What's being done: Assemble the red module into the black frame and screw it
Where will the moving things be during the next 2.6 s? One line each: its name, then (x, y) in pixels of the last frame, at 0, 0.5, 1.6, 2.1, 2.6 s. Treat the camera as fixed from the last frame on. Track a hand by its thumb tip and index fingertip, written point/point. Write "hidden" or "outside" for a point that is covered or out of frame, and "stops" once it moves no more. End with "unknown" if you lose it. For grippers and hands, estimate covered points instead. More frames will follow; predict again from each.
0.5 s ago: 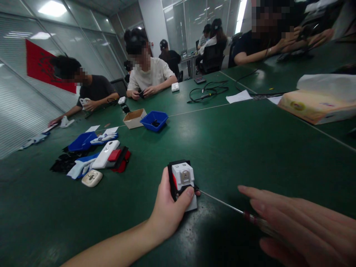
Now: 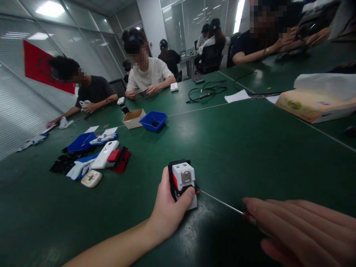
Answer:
screwdriver: hidden (242, 211) (214, 202) (218, 206) (240, 228)

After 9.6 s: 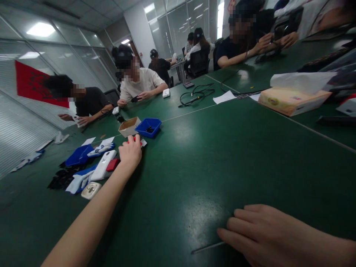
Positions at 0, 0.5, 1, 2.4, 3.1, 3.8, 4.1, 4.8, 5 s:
white and red module in black frame: (142, 143) (135, 140) (128, 141) stops
screwdriver: (215, 245) (203, 182) (197, 168) (210, 201) (203, 162) (204, 165) (202, 165) (213, 167) (213, 170)
red module: (113, 165) (113, 165) hidden (118, 169) (178, 189) (188, 194) stops
black plastic frame: (119, 165) (121, 163) (122, 161) (206, 195) (208, 197) stops
small black clip: hidden hidden hidden hidden (121, 170) hidden hidden hidden (170, 195)
left hand: (142, 147)/(138, 137) (140, 143)/(133, 130) (127, 159)/(121, 154) (123, 178)/(121, 158) (189, 214)/(181, 175) (136, 163)/(133, 160) (135, 164)/(135, 167) (169, 186)/(177, 189) (169, 184)/(177, 184)
right hand: (239, 242)/(223, 244) (208, 182)/(203, 183) (202, 172)/(198, 172) (206, 201)/(218, 199) (202, 166)/(211, 178) (200, 168)/(212, 179) (201, 165)/(212, 178) (214, 169)/(212, 166) (208, 173)/(206, 169)

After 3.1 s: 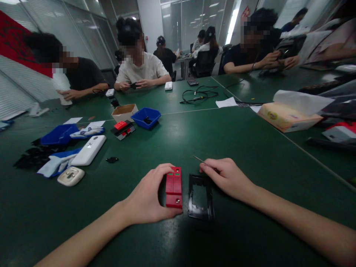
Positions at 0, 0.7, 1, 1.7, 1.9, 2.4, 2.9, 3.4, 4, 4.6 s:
screwdriver: (205, 163) (206, 166) (203, 166) (212, 169) (212, 173) (231, 189) stops
red module: (174, 188) (183, 194) (183, 194) (183, 194) (183, 194) (182, 193) (193, 189) (190, 196) (194, 201) (189, 196)
black plastic frame: (201, 197) (201, 197) (201, 197) (201, 197) (201, 197) (212, 198) (213, 193) (212, 193) (223, 170) (209, 151)
small black clip: (112, 159) hidden hidden hidden (165, 193) (166, 190) stops
left hand: (180, 213)/(178, 173) (129, 154)/(125, 149) (126, 155)/(125, 157) (163, 183)/(171, 186) (163, 181)/(171, 181) (173, 202)/(175, 173) (194, 215)/(191, 174) (191, 226)/(193, 178) (185, 214)/(196, 192) (187, 217)/(190, 179)
right hand: (201, 167)/(206, 180) (198, 168)/(208, 180) (199, 166)/(207, 179) (210, 171)/(208, 168) (204, 175)/(202, 170) (208, 176)/(208, 179) (208, 172)/(207, 175) (209, 172)/(208, 175) (216, 151)/(217, 152) (220, 157)/(215, 150)

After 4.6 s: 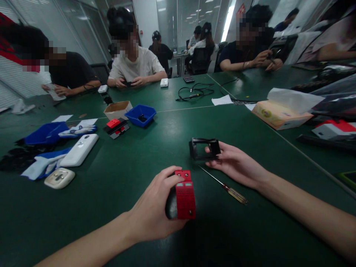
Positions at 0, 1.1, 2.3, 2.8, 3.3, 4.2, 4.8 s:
red module: (185, 195) (185, 194) (164, 167) (161, 170) (165, 175) (165, 156) (157, 173)
black plastic frame: (204, 149) (214, 157) (216, 155) (216, 156) (216, 157) (216, 157) (213, 163)
left hand: (182, 217)/(185, 179) (186, 225)/(184, 179) (151, 173)/(164, 153) (145, 155)/(171, 159) (152, 156)/(166, 160) (154, 167)/(166, 152) (152, 170)/(168, 167)
right hand: (216, 155)/(210, 148) (217, 145)/(213, 154) (217, 143)/(208, 146) (217, 144)/(207, 146) (218, 145)/(208, 148) (216, 144)/(207, 147) (219, 157)/(204, 154)

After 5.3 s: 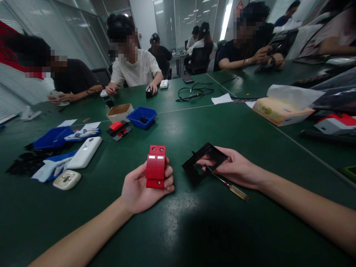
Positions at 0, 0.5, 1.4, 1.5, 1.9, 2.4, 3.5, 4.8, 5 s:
red module: (156, 167) (162, 167) (166, 168) (167, 169) (172, 171) (174, 169) (174, 169) (178, 170) (182, 172)
black plastic frame: (204, 163) (204, 163) (207, 162) (209, 163) (207, 167) (206, 167) (205, 165) (203, 168) (203, 171)
left hand: (153, 165)/(168, 162) (155, 163)/(170, 161) (159, 168)/(172, 160) (160, 169)/(170, 158) (161, 172)/(176, 158) (162, 172)/(177, 157) (161, 172)/(177, 158) (164, 178)/(179, 157) (174, 192)/(179, 158)
right hand: (215, 170)/(202, 152) (213, 175)/(204, 153) (219, 162)/(203, 157) (218, 162)/(202, 158) (215, 164)/(200, 158) (214, 164)/(198, 159) (211, 162)/(197, 161) (208, 168)/(192, 160) (206, 169)/(192, 161)

